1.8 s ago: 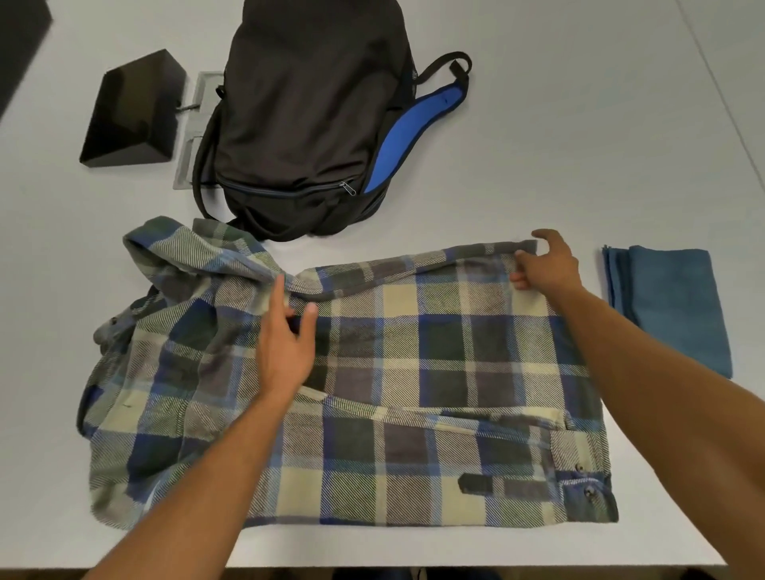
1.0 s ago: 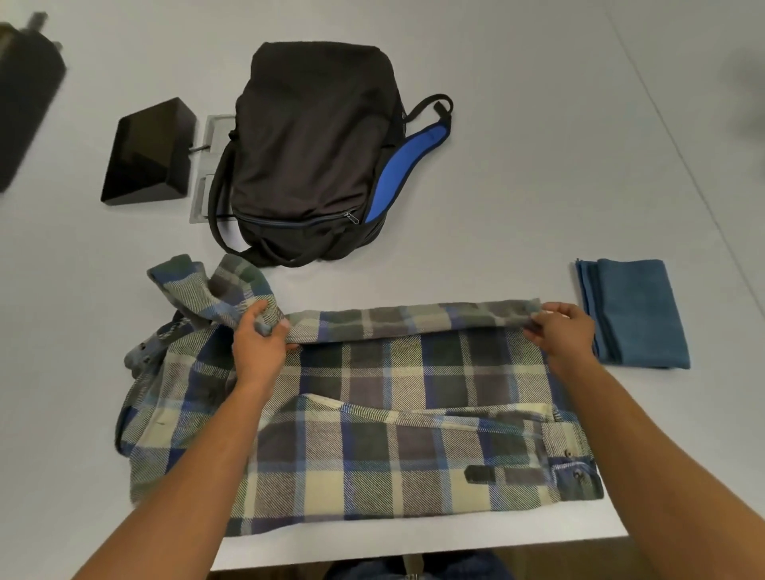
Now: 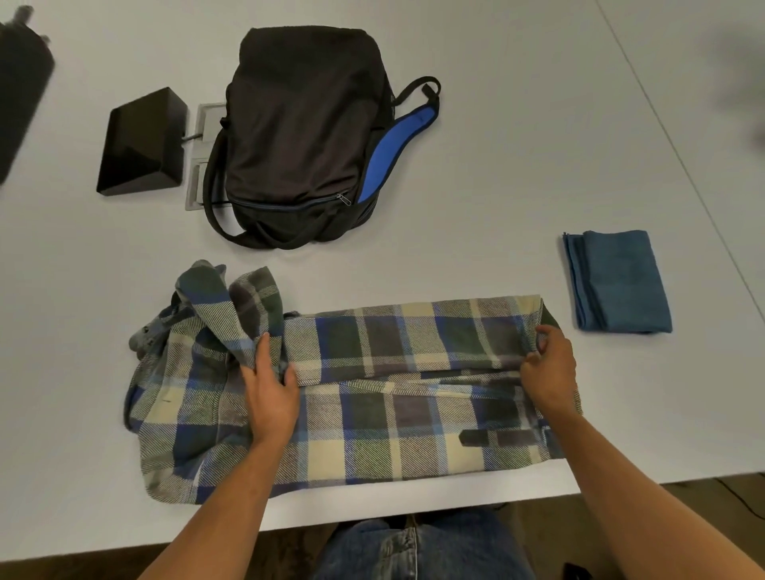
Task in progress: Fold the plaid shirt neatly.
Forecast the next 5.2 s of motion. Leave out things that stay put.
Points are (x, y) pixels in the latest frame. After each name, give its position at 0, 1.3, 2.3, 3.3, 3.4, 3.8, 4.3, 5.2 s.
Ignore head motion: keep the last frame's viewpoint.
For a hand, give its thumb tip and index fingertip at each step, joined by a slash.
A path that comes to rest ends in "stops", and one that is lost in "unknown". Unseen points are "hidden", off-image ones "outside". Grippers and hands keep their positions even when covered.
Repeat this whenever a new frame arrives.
plaid shirt: (353, 390) (359, 390) (359, 390) (309, 384) (309, 381) (288, 382) (229, 422) (311, 482)
left hand: (293, 367)/(265, 335) (389, 346)/(377, 311) (301, 368)/(293, 350) (142, 335)/(120, 333) (149, 337)/(131, 332) (98, 301)/(94, 292) (125, 223)/(115, 200) (305, 272)/(291, 290)
right hand: (528, 357)/(536, 330) (482, 329)/(501, 297) (403, 336)/(413, 300) (251, 299)/(258, 278) (256, 302)/(260, 285) (249, 299)/(253, 276) (158, 281)/(118, 192) (354, 201)/(372, 168)

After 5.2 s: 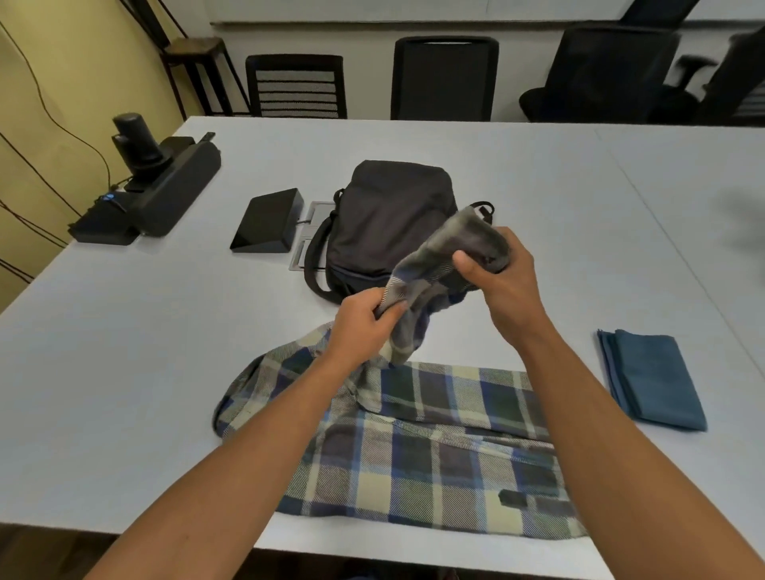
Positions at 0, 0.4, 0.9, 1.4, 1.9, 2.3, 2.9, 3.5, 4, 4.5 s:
plaid shirt: (412, 428) (428, 437) (419, 426) (407, 418) (399, 405) (392, 403) (394, 413) (392, 411) (393, 418) (397, 422)
left hand: (408, 305)/(395, 316) (449, 361)/(440, 319) (385, 392)/(382, 368) (344, 337)/(341, 314) (318, 313)/(320, 315) (278, 295)/(280, 293) (282, 339)/(287, 325) (270, 343)/(276, 336) (314, 369)/(313, 352) (358, 362)/(351, 370)
right hand: (458, 258)/(470, 242) (573, 286)/(578, 278) (594, 358)/(597, 357) (604, 382)/(614, 373) (605, 350)/(613, 334) (603, 309)/(618, 301) (588, 327)/(603, 320) (576, 357)/(579, 343) (550, 391)/(550, 378) (564, 423)/(570, 413)

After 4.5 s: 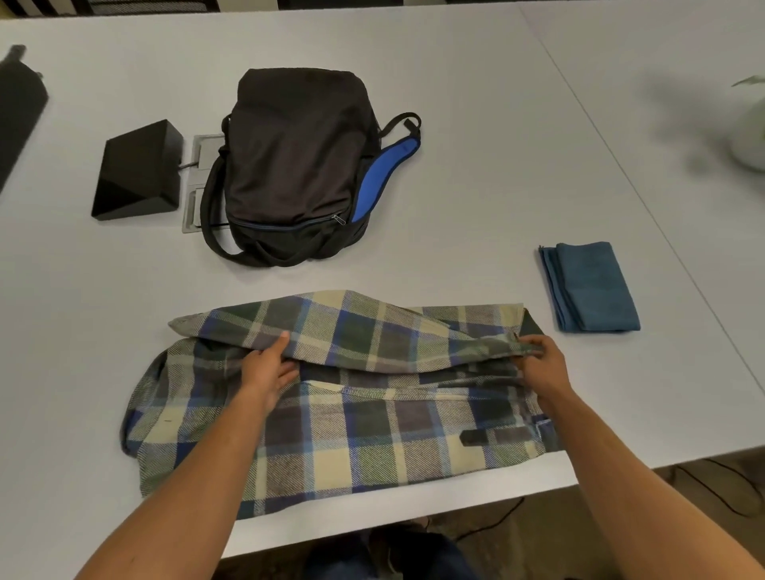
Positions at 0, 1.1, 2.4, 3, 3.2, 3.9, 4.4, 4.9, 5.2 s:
plaid shirt: (344, 395) (358, 397) (368, 406) (371, 403) (371, 399) (364, 396) (372, 384) (369, 395) (369, 395)
left hand: (289, 335)/(284, 343) (305, 332)/(296, 329) (301, 388)/(278, 390) (374, 376)/(359, 349) (370, 379)/(357, 351) (366, 379)/(355, 351) (365, 379)/(353, 350) (366, 378)/(348, 346) (365, 378)/(347, 347)
right hand: (516, 354)/(521, 343) (521, 331)/(516, 327) (532, 347)/(543, 339) (522, 320)/(531, 303) (527, 317)/(535, 297) (517, 297)/(524, 289) (511, 298)/(525, 288) (490, 350)/(499, 321) (428, 360)/(440, 324)

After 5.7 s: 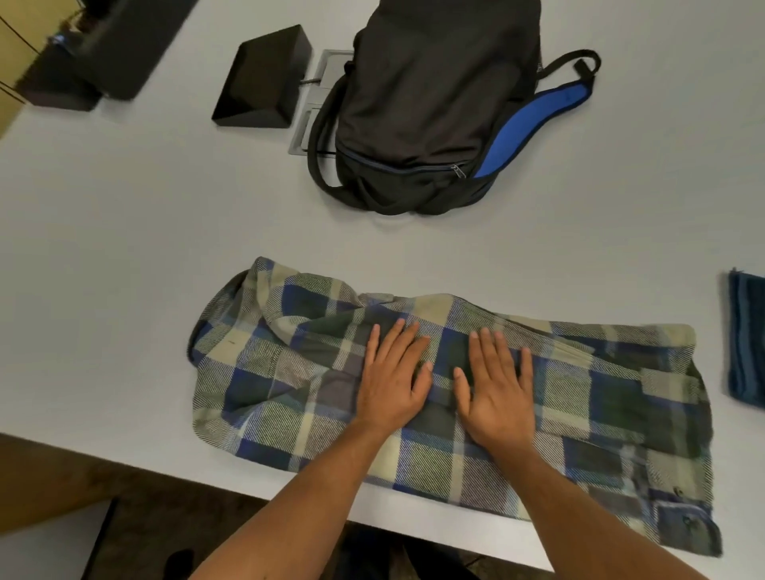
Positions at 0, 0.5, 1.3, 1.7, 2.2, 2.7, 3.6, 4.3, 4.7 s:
plaid shirt: (448, 397) (440, 395) (421, 390) (420, 389) (413, 393) (420, 396) (407, 390) (405, 394) (393, 396)
left hand: (423, 357)/(421, 336) (274, 267)/(254, 263) (264, 278)/(260, 257) (254, 272)/(256, 262) (315, 321)/(312, 307) (316, 336)/(319, 316) (269, 308)/(260, 302) (262, 304)/(270, 300) (254, 289)/(264, 278)
right hand: (460, 369)/(478, 337) (460, 369)/(479, 333) (460, 368)/(483, 333) (461, 368)/(485, 332) (460, 368)/(484, 332) (460, 368)/(486, 332) (402, 283)/(416, 291) (405, 321)/(403, 307) (416, 328)/(399, 323)

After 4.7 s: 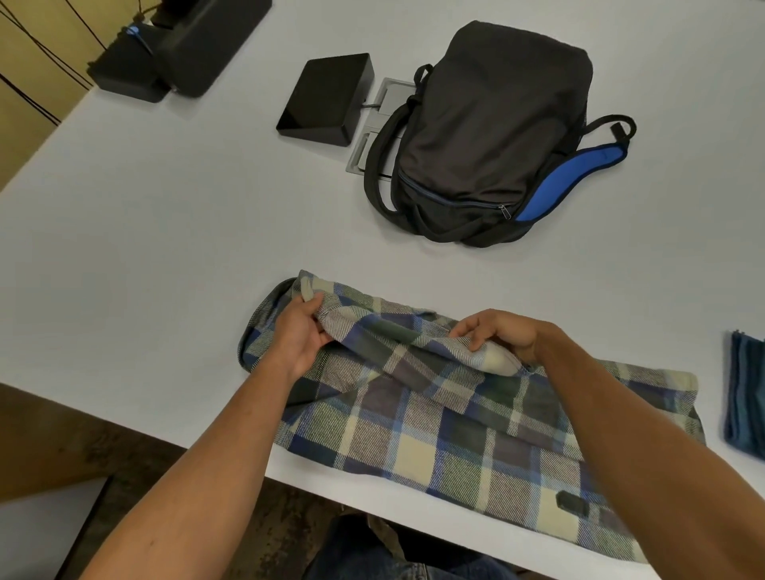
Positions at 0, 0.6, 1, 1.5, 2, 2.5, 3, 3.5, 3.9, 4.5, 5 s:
plaid shirt: (466, 413) (465, 409) (465, 409) (462, 407) (461, 402) (461, 405) (463, 408) (459, 412) (460, 415) (456, 411) (449, 404)
left hand: (321, 298)/(329, 288) (328, 290)/(334, 281) (339, 308)/(333, 286) (336, 308)/(329, 288) (341, 291)/(325, 276) (357, 312)/(322, 285) (343, 330)/(320, 300) (377, 385)/(380, 360) (373, 370)/(368, 369) (415, 396)/(418, 359) (455, 362)/(455, 355)
right hand: (469, 352)/(449, 345) (460, 315)/(447, 335) (427, 342)/(428, 360) (445, 330)/(440, 318) (456, 305)/(462, 300) (527, 380)/(550, 368) (541, 441)/(548, 409) (601, 457)/(605, 432) (638, 463)/(641, 445) (649, 474)/(654, 471) (667, 472)/(677, 468)

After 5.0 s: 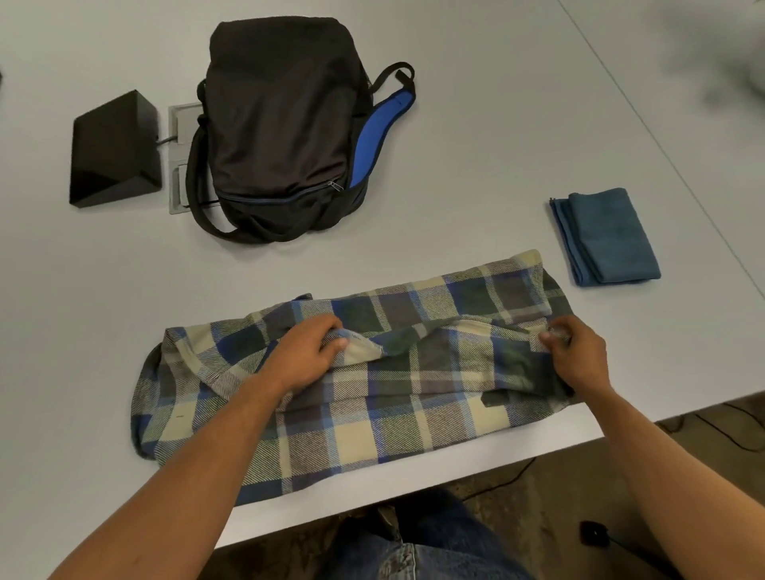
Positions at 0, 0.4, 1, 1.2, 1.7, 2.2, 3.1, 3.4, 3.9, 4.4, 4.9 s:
plaid shirt: (361, 377) (364, 376) (360, 370) (361, 369) (358, 367) (350, 368) (354, 369) (357, 372) (310, 402) (294, 403) (300, 393)
left hand: (344, 339)/(343, 333) (329, 305)/(324, 295) (318, 304)/(311, 285) (313, 302)/(309, 287) (311, 310)/(315, 280) (417, 343)/(412, 309) (421, 341)/(417, 308) (455, 311)/(443, 286) (393, 292)/(415, 298) (356, 355)/(353, 340) (354, 355)/(332, 350)
right hand: (544, 332)/(551, 325) (557, 293)/(567, 285) (539, 264)/(541, 259) (532, 259)/(534, 255) (540, 262)/(543, 259) (545, 302)/(576, 309) (547, 295)/(560, 295) (527, 276)/(539, 277) (390, 320)/(399, 300) (363, 398)/(334, 360) (407, 379)/(410, 345)

